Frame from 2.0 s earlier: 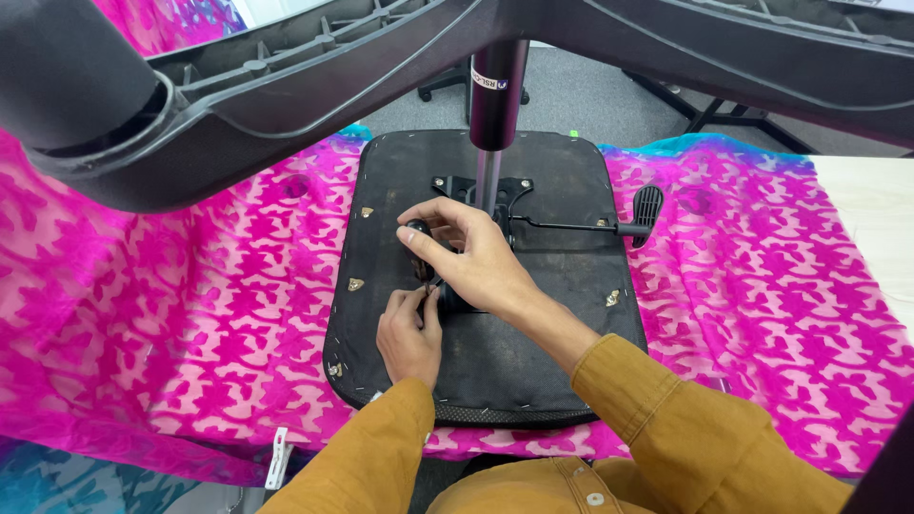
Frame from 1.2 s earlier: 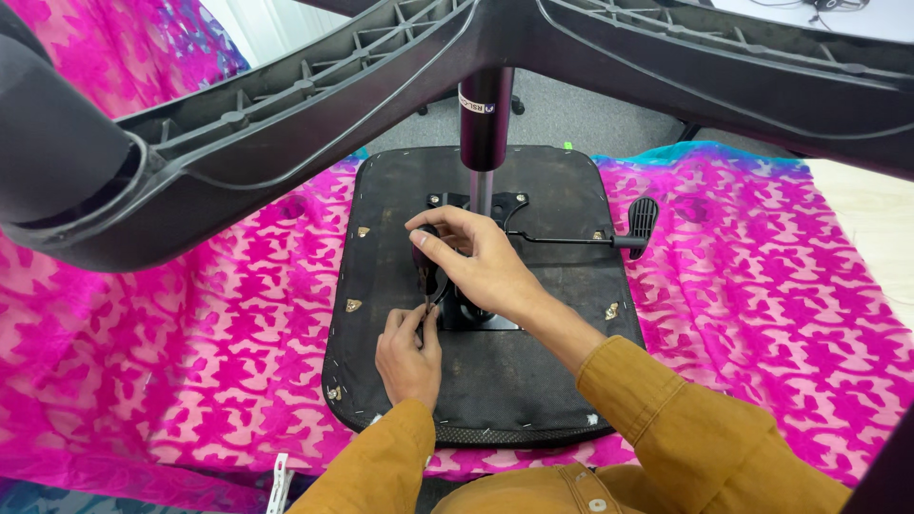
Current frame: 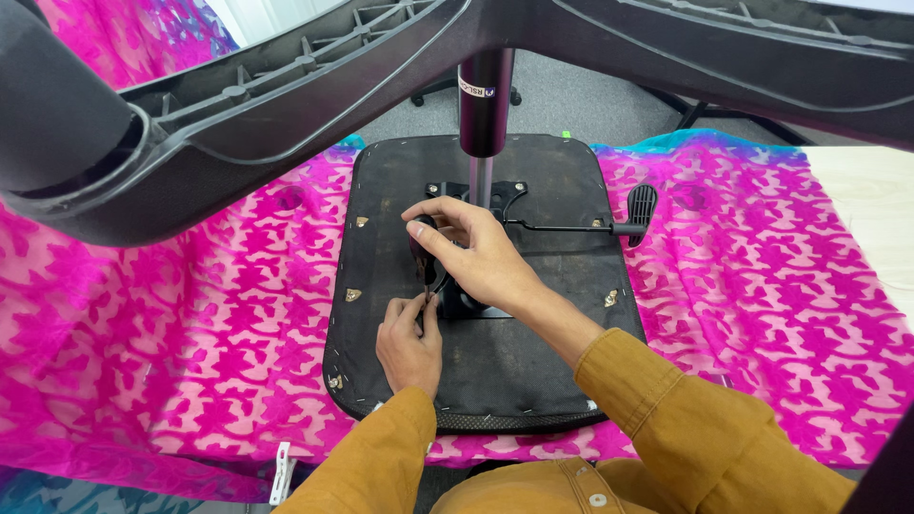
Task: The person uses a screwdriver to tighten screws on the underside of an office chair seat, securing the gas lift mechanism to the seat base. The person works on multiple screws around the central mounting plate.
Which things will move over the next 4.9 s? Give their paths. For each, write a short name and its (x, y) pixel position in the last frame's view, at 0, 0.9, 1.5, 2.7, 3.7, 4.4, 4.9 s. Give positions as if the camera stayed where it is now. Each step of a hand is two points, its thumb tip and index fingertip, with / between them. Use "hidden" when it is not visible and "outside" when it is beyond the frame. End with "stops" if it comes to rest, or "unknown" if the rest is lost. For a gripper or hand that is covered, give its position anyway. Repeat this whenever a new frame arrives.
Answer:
right hand: (413, 230)/(406, 220) (417, 229)/(399, 212) (419, 232)/(408, 223) (407, 236)/(391, 226) (404, 236)/(388, 226) (409, 234)/(385, 232) (429, 231)/(403, 251)

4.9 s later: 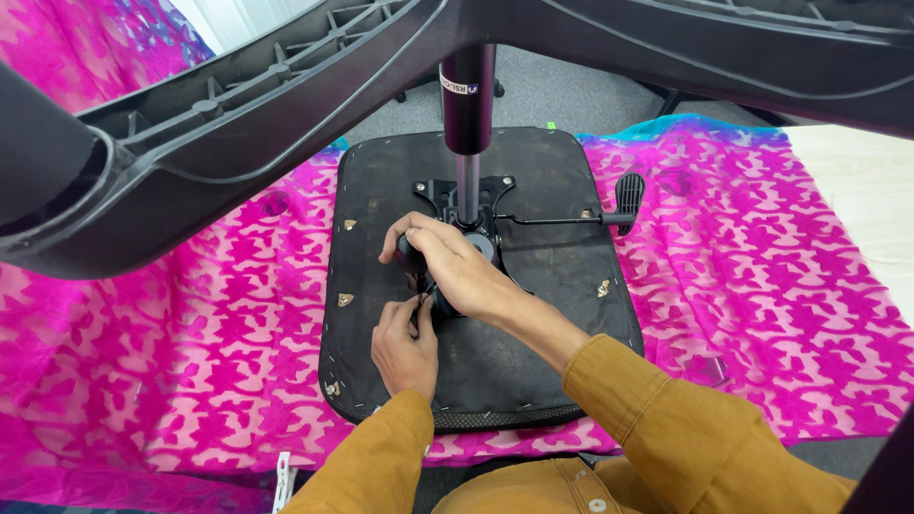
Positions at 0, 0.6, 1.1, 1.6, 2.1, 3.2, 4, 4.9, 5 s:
right hand: (416, 233)/(392, 255) (411, 236)/(387, 256) (410, 232)/(385, 254) (387, 245)/(388, 250) (414, 234)/(405, 247) (396, 244)/(384, 239) (403, 229)/(395, 219) (416, 235)/(399, 219) (411, 246)/(392, 226)

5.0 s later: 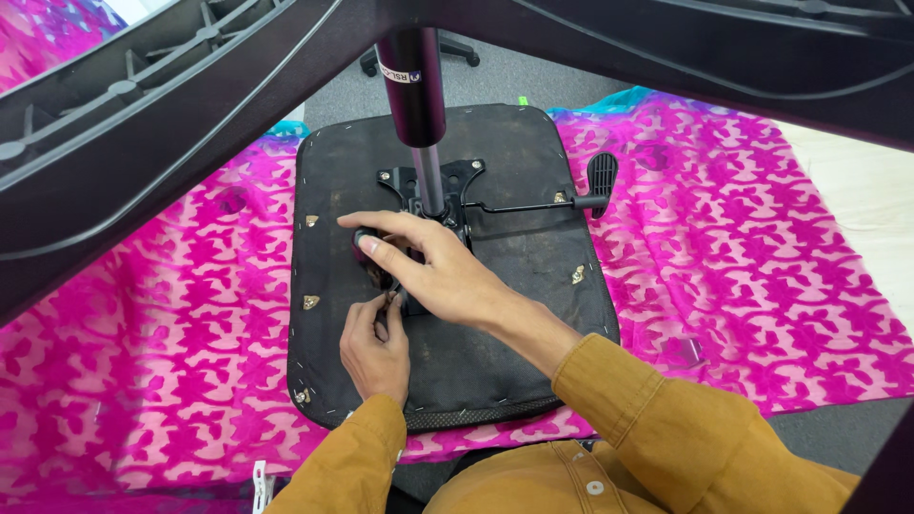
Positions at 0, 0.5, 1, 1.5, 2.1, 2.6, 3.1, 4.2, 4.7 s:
right hand: (367, 248)/(348, 227) (341, 261)/(336, 247) (352, 246)/(342, 239) (348, 243)/(347, 237) (360, 229)/(342, 227) (346, 247)/(347, 225) (356, 243)/(340, 226) (369, 233)/(351, 222) (364, 236)/(346, 227)

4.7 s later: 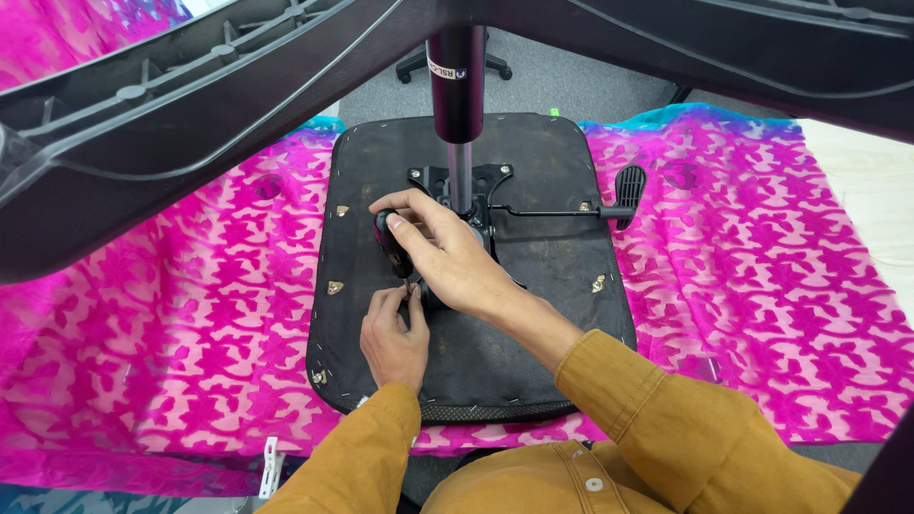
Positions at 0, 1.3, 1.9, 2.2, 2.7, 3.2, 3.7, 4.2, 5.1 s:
right hand: (394, 223)/(377, 213) (385, 232)/(365, 219) (390, 233)/(368, 228) (392, 235)/(369, 232) (405, 224)/(384, 222) (399, 224)/(376, 222) (386, 237)/(373, 226) (390, 223)/(368, 217) (368, 236)/(359, 228)

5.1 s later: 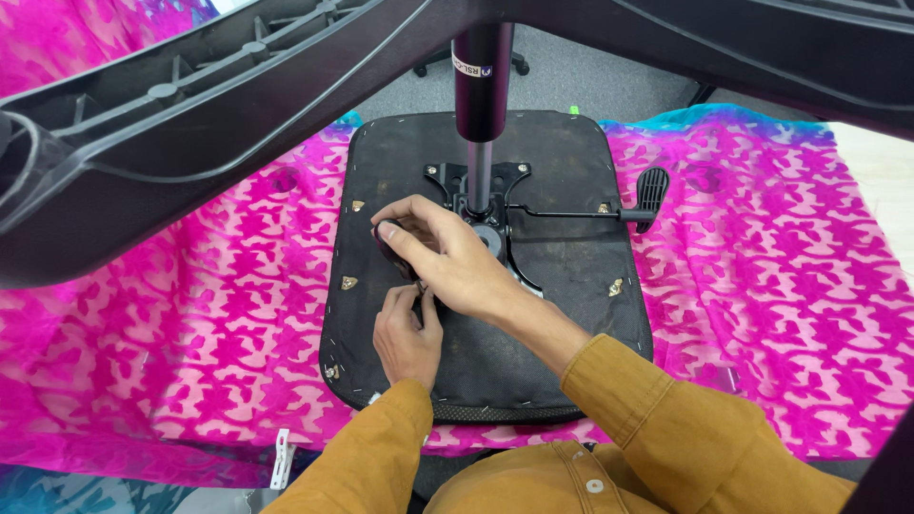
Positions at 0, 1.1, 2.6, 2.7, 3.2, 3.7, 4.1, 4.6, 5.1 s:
black and red screwdriver: (400, 254) (402, 255) (409, 253) (409, 251) (421, 260) stops
right hand: (385, 231)/(375, 223) (382, 239)/(388, 221) (406, 223)/(387, 223) (406, 222)/(386, 221) (419, 227)/(394, 248) (407, 223)/(396, 235) (406, 223)/(397, 235) (408, 221)/(401, 230) (398, 222)/(386, 230)

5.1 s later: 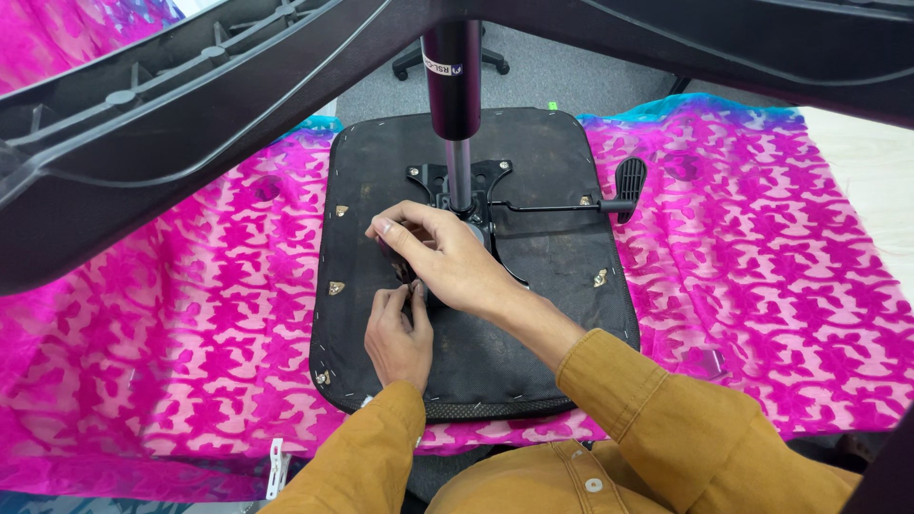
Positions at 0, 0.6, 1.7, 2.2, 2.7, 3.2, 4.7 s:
right hand: (379, 225)/(368, 233) (382, 221)/(366, 227) (383, 216)/(376, 220) (383, 239)/(372, 233) (389, 234)/(371, 215) (378, 231)/(369, 220) (382, 218)/(364, 206)

